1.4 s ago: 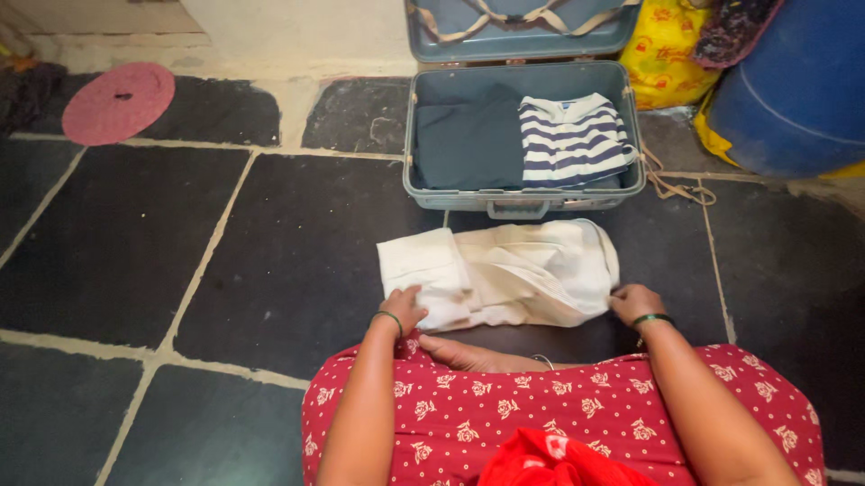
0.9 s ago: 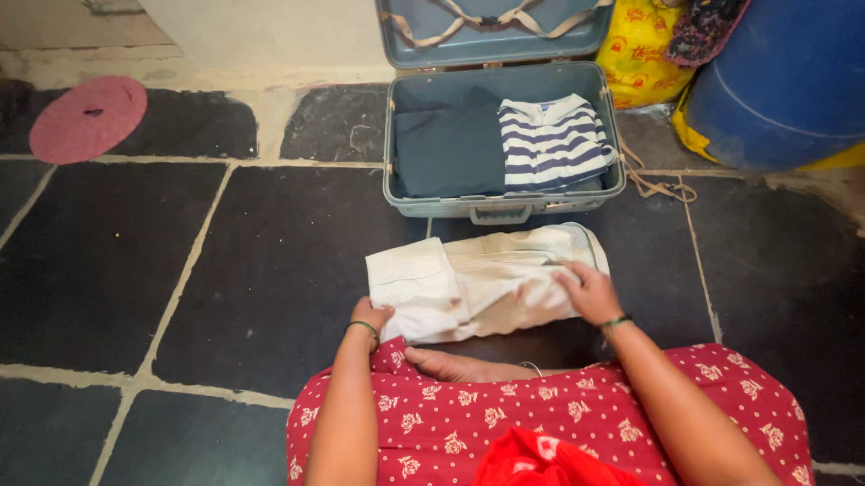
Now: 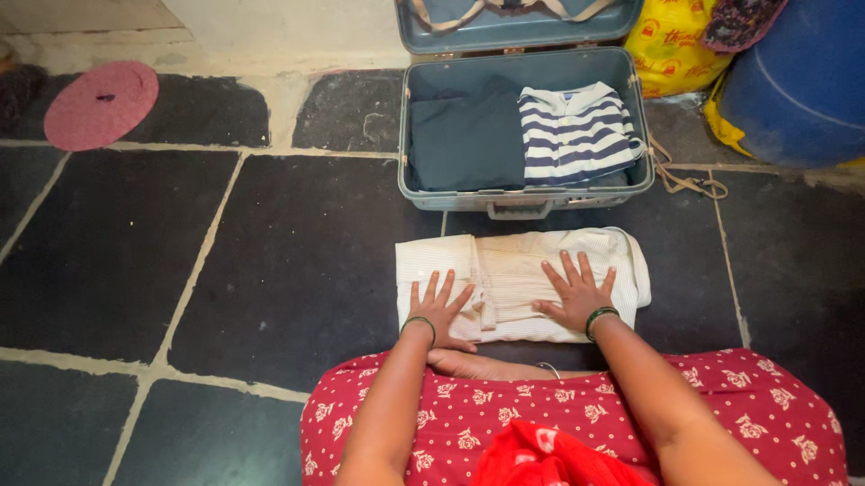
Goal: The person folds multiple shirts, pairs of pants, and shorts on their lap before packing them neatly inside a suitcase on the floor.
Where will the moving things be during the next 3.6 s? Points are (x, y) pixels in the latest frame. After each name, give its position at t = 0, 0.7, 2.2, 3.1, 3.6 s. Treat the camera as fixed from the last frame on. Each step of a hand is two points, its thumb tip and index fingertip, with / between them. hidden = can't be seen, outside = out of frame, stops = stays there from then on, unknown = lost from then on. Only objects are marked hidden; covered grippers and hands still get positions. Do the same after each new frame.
white collared shirt: (520, 286) (512, 286) (447, 286) (464, 293) (539, 267)
left hand: (471, 353)/(470, 284) (465, 322)/(468, 291) (401, 283)/(391, 292) (419, 302)/(427, 293) (455, 287)/(430, 275)
right hand: (534, 306)/(544, 263) (614, 279)/(650, 270) (533, 357)/(567, 291) (510, 276)/(506, 283) (562, 245)/(557, 222)

